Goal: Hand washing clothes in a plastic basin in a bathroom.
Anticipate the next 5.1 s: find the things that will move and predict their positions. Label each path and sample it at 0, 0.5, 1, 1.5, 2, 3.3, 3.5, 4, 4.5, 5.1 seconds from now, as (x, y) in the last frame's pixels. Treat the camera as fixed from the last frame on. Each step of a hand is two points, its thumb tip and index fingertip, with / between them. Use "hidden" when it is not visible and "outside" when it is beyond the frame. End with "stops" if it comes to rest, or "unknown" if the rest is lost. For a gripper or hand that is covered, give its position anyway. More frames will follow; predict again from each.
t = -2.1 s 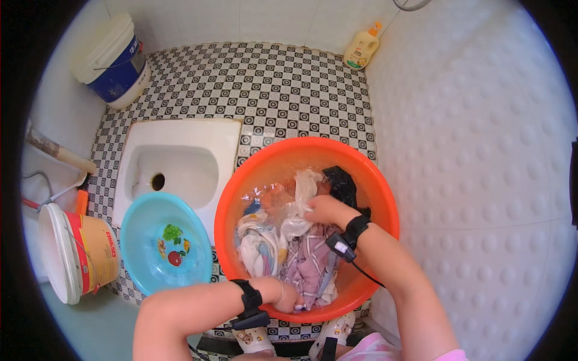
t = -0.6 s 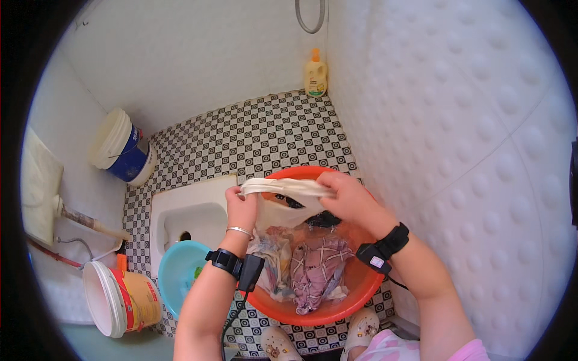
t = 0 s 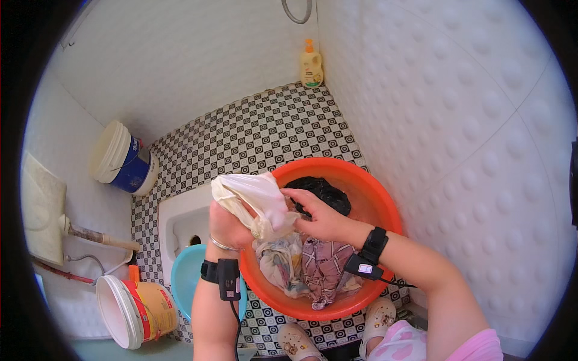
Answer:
white underwear: (256, 200) (289, 197) (299, 193) (291, 174) (279, 199) (316, 189) (316, 194) (295, 205) (299, 190) (284, 196)
left hand: (228, 178)/(257, 171) (240, 198)/(252, 199) (283, 208)/(290, 199) (276, 181)/(284, 177) (257, 174)/(267, 159) (304, 215)/(304, 197) (302, 212)/(306, 206) (277, 185)/(286, 186) (287, 213)/(288, 166) (229, 195)/(236, 195)
right hand: (294, 217)/(284, 196) (324, 168)/(323, 168) (304, 187)/(284, 160) (310, 179)/(303, 136) (293, 203)/(285, 211) (321, 181)/(299, 150) (321, 172)/(306, 152) (318, 193)/(335, 193) (309, 196)/(307, 188) (341, 169)/(340, 162)

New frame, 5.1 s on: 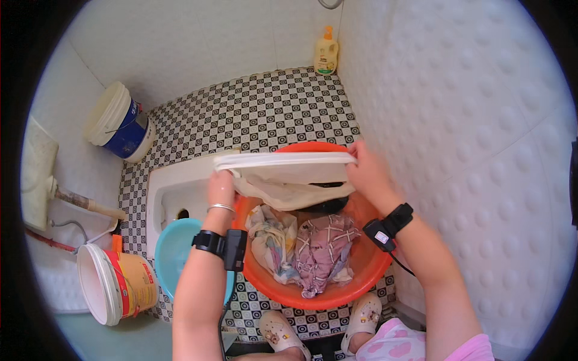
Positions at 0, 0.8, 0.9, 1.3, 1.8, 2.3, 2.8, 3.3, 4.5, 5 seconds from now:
white underwear: (287, 179) (301, 193) (301, 186) (299, 157) (289, 195) (303, 178) (292, 170) (292, 212) (288, 194) (304, 190)
left hand: (229, 170)/(236, 171) (258, 195)/(261, 202) (256, 192)/(258, 198) (223, 172)/(220, 168) (274, 228)/(276, 219) (244, 195)/(242, 190) (220, 171)/(221, 173) (274, 237)/(273, 232) (268, 222)/(269, 216) (239, 194)/(241, 191)
right hand: (349, 158)/(349, 152) (339, 170)/(332, 173) (341, 163)/(333, 165) (368, 123)/(362, 121) (319, 212)/(311, 209) (354, 142)/(346, 141) (364, 142)/(354, 134) (331, 221)/(329, 218) (322, 209)/(312, 203) (352, 152)/(342, 152)

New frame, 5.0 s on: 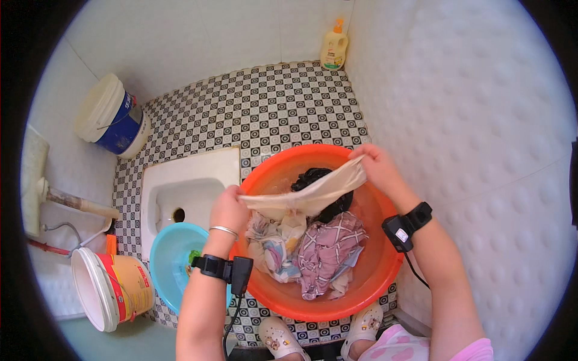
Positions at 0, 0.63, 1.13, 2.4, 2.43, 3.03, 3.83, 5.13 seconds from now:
white underwear: (309, 195) (296, 191) (301, 208) (302, 234) (303, 235) (299, 231) (204, 255) (209, 262)
left hand: (238, 198)/(240, 194) (267, 222)/(280, 206) (279, 241)/(285, 219) (297, 221)/(293, 207) (300, 223)/(295, 206) (302, 225)/(306, 225) (209, 252)/(199, 246) (302, 208)/(312, 188)
right hand: (362, 156)/(351, 156) (329, 202)/(316, 196) (331, 199)/(323, 202) (302, 238)/(304, 212) (303, 242)/(299, 220) (295, 264)/(296, 257) (267, 268)/(263, 242) (333, 205)/(320, 202)

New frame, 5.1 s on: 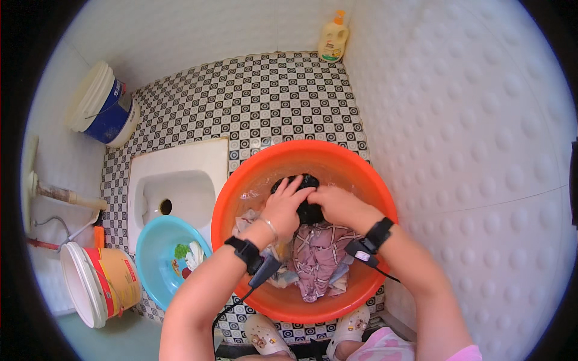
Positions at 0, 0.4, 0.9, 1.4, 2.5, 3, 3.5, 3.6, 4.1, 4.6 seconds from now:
black underwear: (305, 197) (318, 173) (297, 195) (297, 200) (293, 203) (314, 197) (296, 216) (294, 222) (290, 235) (289, 238)
left hand: (292, 206)/(303, 185) (268, 175)/(275, 163) (262, 217)/(273, 207) (251, 219)/(250, 204) (299, 231)/(273, 184) (295, 199)/(299, 185) (285, 217)/(285, 198) (292, 215)/(287, 201) (295, 216)/(292, 216) (292, 228)/(283, 224)
right hand: (324, 204)/(311, 200) (371, 154)/(369, 142) (336, 210)/(326, 195) (340, 191)/(336, 181) (301, 208)/(298, 190) (336, 192)/(331, 179) (317, 194)/(292, 196) (310, 214)/(288, 208) (286, 258)/(281, 231) (295, 248)/(291, 211)

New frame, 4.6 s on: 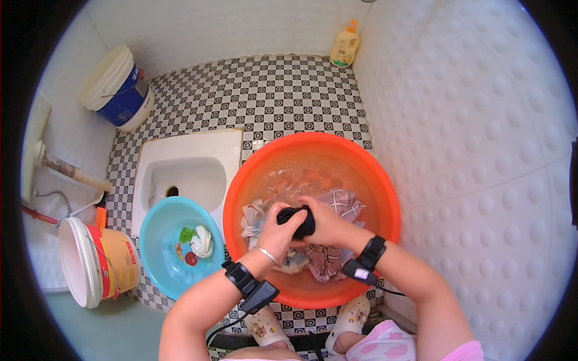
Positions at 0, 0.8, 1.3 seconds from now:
black underwear: (298, 221) (296, 213) (296, 248)
left hand: (303, 208)/(294, 207) (288, 199)/(287, 199) (292, 228)/(299, 231)
right hand: (303, 232)/(301, 196) (302, 192)/(302, 196) (295, 235)/(298, 232)

